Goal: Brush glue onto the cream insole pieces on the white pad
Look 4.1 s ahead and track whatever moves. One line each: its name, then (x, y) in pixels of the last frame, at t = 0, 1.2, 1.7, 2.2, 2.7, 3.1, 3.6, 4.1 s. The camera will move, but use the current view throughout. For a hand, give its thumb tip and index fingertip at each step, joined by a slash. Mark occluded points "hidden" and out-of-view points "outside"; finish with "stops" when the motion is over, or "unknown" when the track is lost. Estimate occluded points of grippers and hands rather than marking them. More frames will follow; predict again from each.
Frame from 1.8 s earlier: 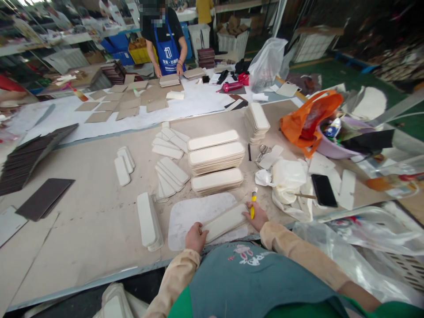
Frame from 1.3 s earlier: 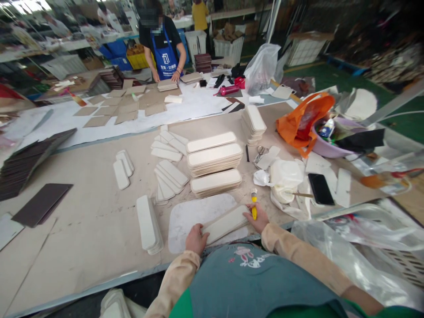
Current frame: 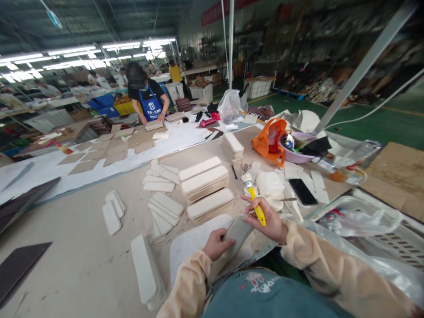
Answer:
yellow-handled glue brush: (255, 201) (246, 171) (243, 167) (245, 165) (247, 166) (249, 168) (251, 172) (253, 173)
cream insole piece with white layer: (237, 237) (242, 207) (241, 204) (242, 202) (245, 203) (249, 206) (250, 211) (250, 211)
left hand: (235, 240)/(234, 241) (241, 209)/(235, 204) (234, 209)/(240, 206) (254, 222)/(250, 218) (260, 224)/(256, 220) (265, 230)/(260, 223) (242, 225)/(253, 218) (261, 232)/(256, 225)
right hand: (245, 219)/(254, 209) (235, 178)/(243, 173) (232, 175)/(240, 168) (234, 172)/(242, 167) (237, 173)/(244, 167) (239, 177)/(246, 169) (239, 181)/(248, 172) (242, 182)/(250, 173)

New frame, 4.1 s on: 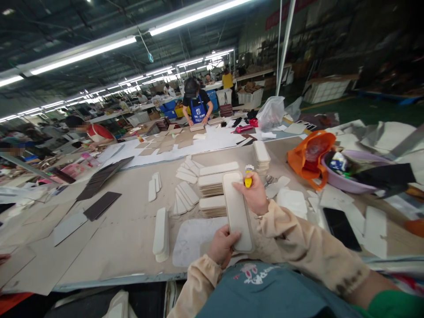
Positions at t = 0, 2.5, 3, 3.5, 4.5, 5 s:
yellow-handled glue brush: (248, 179) hidden hidden (200, 234) (249, 255) (268, 258)
cream insole piece with white layer: (237, 212) outside outside outside (120, 300) (120, 300)
left hand: (241, 233)/(243, 228) outside unknown

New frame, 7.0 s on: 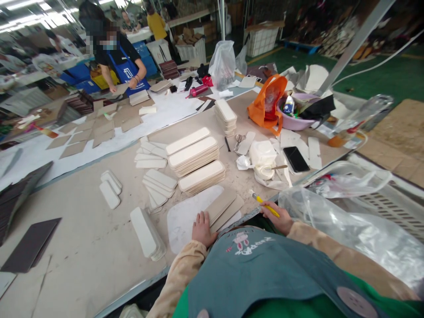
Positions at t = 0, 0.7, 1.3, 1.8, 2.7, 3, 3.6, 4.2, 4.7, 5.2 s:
bunch of beige insole pieces: (223, 208) (221, 209) (223, 208) (221, 208) (222, 206) (221, 207) (221, 205) (220, 204) (218, 205) (214, 204)
left hand: (217, 233)/(207, 213) (208, 219)/(205, 213) (218, 233)/(207, 211) (213, 222)/(206, 212) (217, 228)/(206, 211) (209, 217)/(205, 212) (219, 227)/(206, 209) (213, 219)/(205, 210) (205, 211)/(202, 212) (202, 210)/(200, 211)

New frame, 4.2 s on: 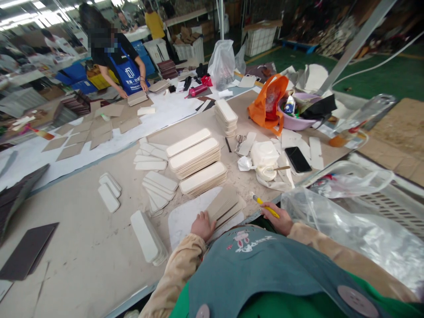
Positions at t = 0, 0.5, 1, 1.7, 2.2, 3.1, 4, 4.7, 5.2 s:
yellow-handled glue brush: (266, 206) (266, 206) (266, 207) (267, 204) (251, 200) (259, 200) (221, 216) (210, 222) (236, 203)
bunch of beige insole pieces: (223, 207) (220, 207) (217, 207) (224, 216) (224, 214) (227, 209) (214, 219) stops
left hand: (215, 221)/(207, 212) (207, 214)/(204, 215) (204, 213)/(202, 213) (213, 225)/(210, 227) (218, 232)/(209, 212) (224, 225)/(220, 205) (208, 240)/(196, 224) (207, 238)/(198, 224) (207, 237)/(198, 224)
right hand: (263, 210)/(261, 208) (263, 210)/(261, 208) (264, 210)/(262, 208) (266, 208)/(263, 206) (249, 210)/(251, 208) (258, 209)/(258, 209) (224, 216)/(223, 218) (212, 222)/(212, 224) (235, 203)/(234, 205)

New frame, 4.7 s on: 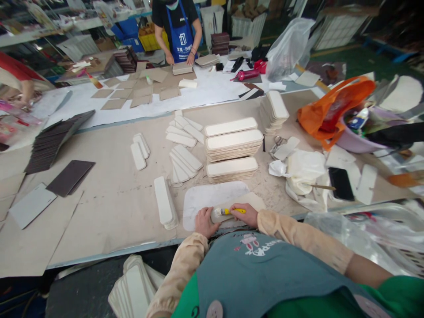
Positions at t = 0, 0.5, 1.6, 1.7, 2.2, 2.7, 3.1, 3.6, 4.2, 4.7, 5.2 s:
yellow-handled glue brush: (230, 211) (260, 203) (228, 218) (229, 218) (253, 210) (272, 203) (266, 200) (269, 199) (227, 213) (249, 204) (260, 201)
right hand: (232, 212)/(230, 214) (261, 203)/(258, 204) (229, 220)/(226, 222) (230, 220)/(227, 222) (252, 212)/(250, 213) (271, 205)/(268, 205) (266, 201)/(263, 201) (267, 197)/(265, 199) (227, 214)/(225, 215) (249, 204)/(246, 205) (260, 199)/(257, 201)

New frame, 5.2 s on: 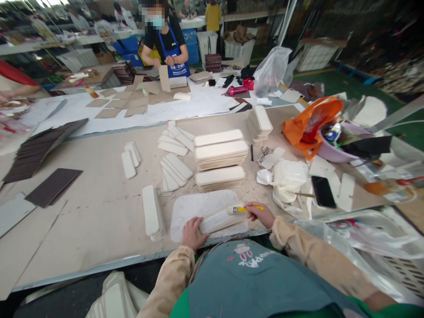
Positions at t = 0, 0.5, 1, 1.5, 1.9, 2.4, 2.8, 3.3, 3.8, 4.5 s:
yellow-handled glue brush: (246, 209) (252, 208) (268, 208) (268, 209) (266, 211) (274, 209) (274, 204) (267, 211) (263, 203) (253, 199)
thin white insole strip: (151, 210) (151, 210) (151, 210) (151, 206) (150, 205) (121, 208) (200, 217) (236, 231) (228, 220) (223, 218)
left hand: (206, 235)/(203, 218) (206, 235)/(203, 218) (197, 230)/(190, 217) (157, 222)/(153, 225) (153, 224)/(153, 226) (123, 224)/(125, 222) (191, 224)/(193, 226) (218, 227)/(216, 229) (208, 230)/(203, 226) (201, 226)/(200, 221)
right hand: (246, 208)/(244, 209) (251, 206)/(248, 207) (268, 206)/(270, 213) (266, 208)/(267, 211) (264, 212)/(264, 213) (272, 208)/(270, 209) (270, 206)/(270, 205) (259, 217)/(265, 214) (252, 209)/(258, 207) (244, 203)/(247, 202)

